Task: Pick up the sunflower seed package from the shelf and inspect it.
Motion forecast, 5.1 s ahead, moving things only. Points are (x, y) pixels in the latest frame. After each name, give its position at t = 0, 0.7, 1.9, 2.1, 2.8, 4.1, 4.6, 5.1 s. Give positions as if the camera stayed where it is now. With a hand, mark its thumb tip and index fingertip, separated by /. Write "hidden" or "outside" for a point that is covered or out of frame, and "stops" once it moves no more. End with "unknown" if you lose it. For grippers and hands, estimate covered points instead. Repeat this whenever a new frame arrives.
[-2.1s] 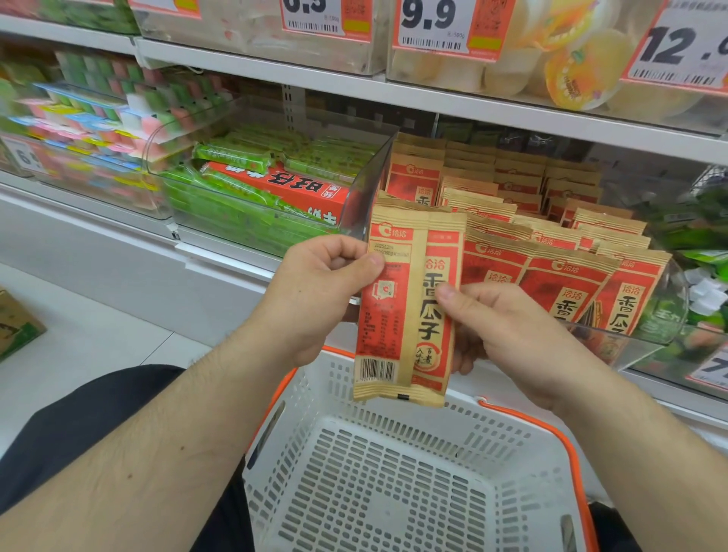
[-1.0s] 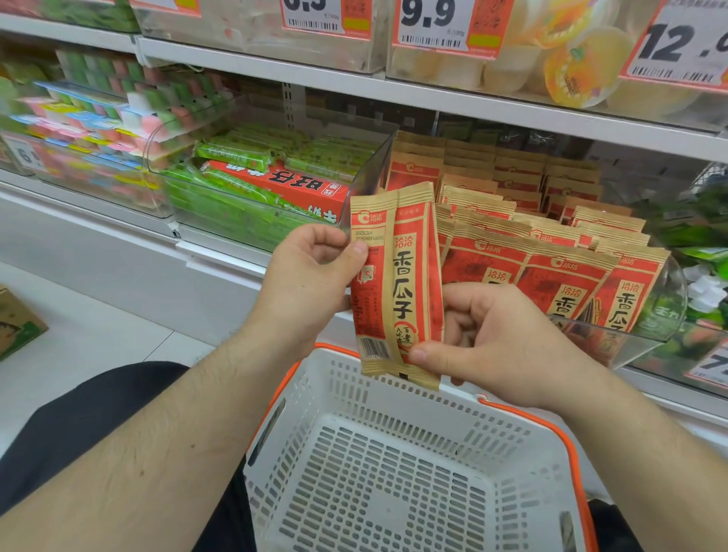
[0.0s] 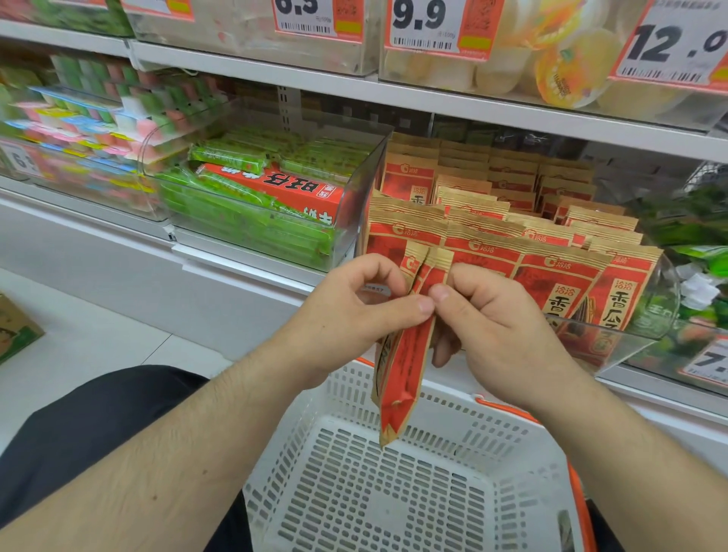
red and tan sunflower seed packet: (406, 341) (400, 331) (388, 301) (395, 306) (421, 322) (392, 276) (394, 235) (392, 228)
left hand: (435, 310)/(405, 299) (410, 285)/(399, 302) (385, 251)/(388, 262) (403, 255)/(391, 263) (432, 362)/(420, 323) (397, 268)/(387, 235) (399, 270)/(409, 255) (374, 233)/(415, 229)
right hand: (433, 286)/(435, 321) (414, 310)/(415, 340) (397, 371)/(420, 372) (391, 353)/(427, 333) (435, 310)/(423, 308) (404, 361)/(435, 318) (417, 335)/(443, 290) (427, 330)/(436, 290)

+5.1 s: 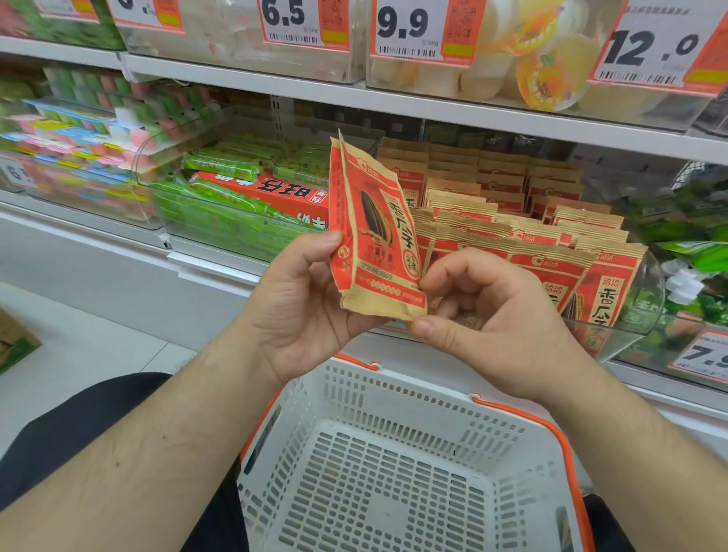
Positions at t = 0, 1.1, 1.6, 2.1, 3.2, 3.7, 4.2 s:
red and tan sunflower seed packet: (377, 232) (486, 160) (429, 128) (395, 203) stops
red and tan sunflower seed packet: hidden hidden hidden hidden (433, 98) (399, 259) (395, 353)
left hand: (360, 237)/(403, 232) (352, 154)/(360, 144) (375, 191)/(387, 221) (374, 192)/(386, 217) (351, 156)/(368, 175) (370, 178)/(384, 186) (378, 269)/(390, 290)
right hand: (415, 330)/(422, 291) (487, 189)/(486, 181) (437, 151)/(440, 140) (407, 173)/(410, 164) (486, 39)/(482, 68) (421, 182)/(430, 198) (424, 257)/(419, 294)

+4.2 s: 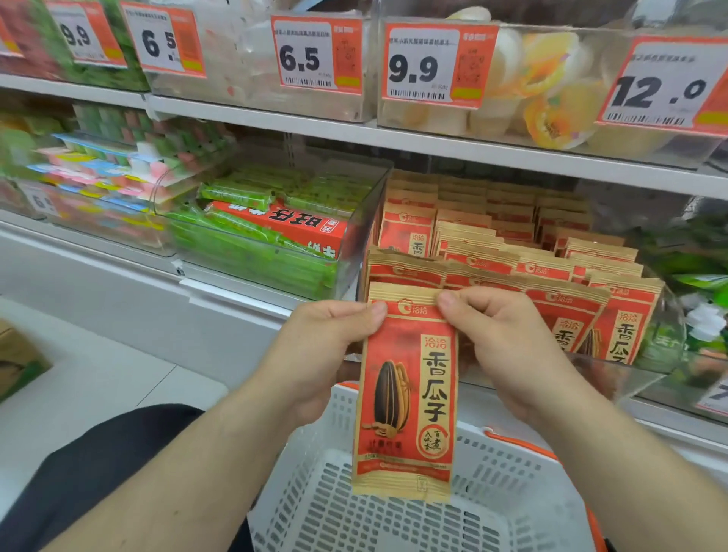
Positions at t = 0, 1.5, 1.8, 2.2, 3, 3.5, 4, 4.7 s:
red and tan sunflower seed packet: (407, 393) (381, 364) (377, 359) (375, 345) (397, 388) (400, 395) (393, 373) (383, 355)
left hand: (390, 308)/(401, 327) (355, 287)/(366, 298) (347, 284)/(360, 294) (346, 286)/(344, 291) (423, 371)/(395, 356) (407, 352)/(401, 351) (401, 338)/(394, 309) (374, 313)/(382, 292)
right hand: (435, 293)/(430, 331) (406, 391)/(395, 387) (401, 398)/(389, 380) (389, 416)/(379, 342) (422, 341)/(427, 375) (409, 378)/(415, 374) (405, 399)/(388, 351) (405, 442)/(375, 320)

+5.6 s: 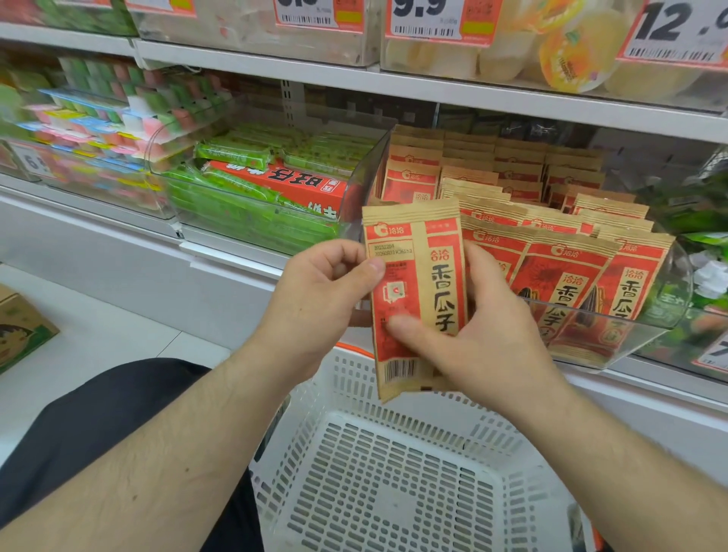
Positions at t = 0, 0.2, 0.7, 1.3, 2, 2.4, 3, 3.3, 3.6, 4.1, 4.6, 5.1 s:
red and tan sunflower seed packet: (416, 298) (425, 316) (413, 308) (402, 295) (391, 291) (391, 311) (410, 338) (412, 348) (407, 336) (392, 310) (386, 301) (413, 313)
left hand: (379, 260)/(384, 271) (391, 276)/(390, 290) (377, 263)/(384, 276) (363, 250)/(374, 262) (361, 254)/(355, 255) (413, 296)/(372, 285) (433, 309)/(401, 325) (421, 303)/(412, 332) (411, 294)/(401, 320) (396, 270)/(386, 290) (378, 258)/(385, 268) (426, 342)/(392, 310)
right hand: (390, 324)/(433, 241) (447, 260)/(442, 281) (448, 275)/(427, 306) (432, 304)/(417, 324) (398, 376)/(378, 286) (382, 364)/(371, 282) (430, 296)/(429, 324) (428, 294)/(428, 324) (414, 328)/(433, 356) (404, 358)/(423, 362) (406, 382)/(413, 350) (408, 369)/(407, 315)

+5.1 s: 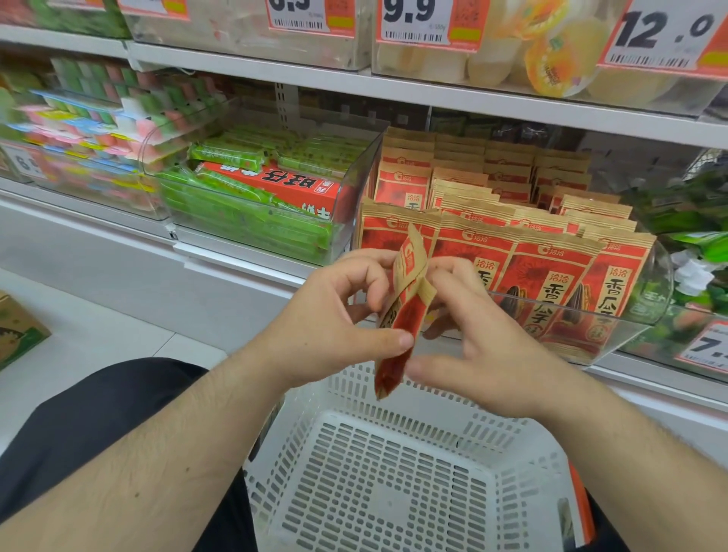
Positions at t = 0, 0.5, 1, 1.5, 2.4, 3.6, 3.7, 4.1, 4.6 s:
red and tan sunflower seed packet: (403, 311) (420, 310) (423, 314) (376, 260) (371, 232) (487, 75) (447, 87) (399, 167) (392, 189)
left hand: (415, 338)/(382, 307) (422, 365)/(397, 336) (419, 368)/(397, 338) (381, 262)/(372, 252) (362, 244)/(398, 224) (379, 185)/(384, 215) (379, 191)/(385, 216) (372, 187)/(384, 197) (375, 196)/(372, 208)
right hand: (398, 365)/(398, 313) (437, 301)/(419, 311) (441, 271)/(411, 298) (400, 358)/(422, 311) (412, 333)/(419, 283) (488, 116)/(503, 104) (454, 124)/(467, 105) (409, 169)/(413, 163) (386, 153)/(410, 183)

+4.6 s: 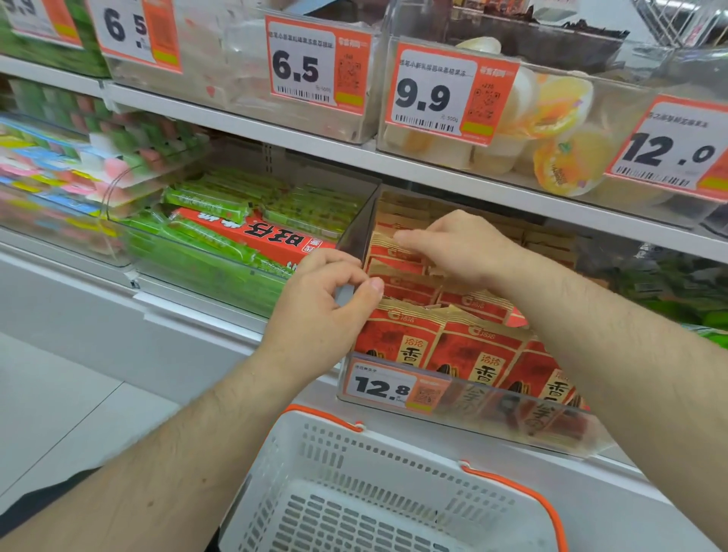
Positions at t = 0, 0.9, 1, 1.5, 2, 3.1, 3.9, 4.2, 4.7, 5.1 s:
red and tan sunflower seed packet: hidden (432, 299) (432, 345) (434, 439) (432, 455) (408, 437) (399, 392) (400, 419) (430, 466) (438, 495)
left hand: (377, 280)/(375, 297) (335, 264)/(350, 272) (331, 257)/(347, 266) (421, 341)/(432, 357) (431, 364)/(437, 373) (394, 336)/(400, 347) (372, 318)/(341, 316) (451, 388)/(384, 355) (479, 456)/(433, 419) (457, 431)/(443, 440)
right hand: (389, 232)/(409, 259) (493, 231)/(504, 244) (481, 262)/(494, 280) (452, 347)/(454, 362) (460, 374)/(459, 406) (441, 459)/(415, 441) (420, 490)/(409, 393) (406, 494)/(397, 399) (464, 407)/(450, 432) (456, 407)/(450, 423)

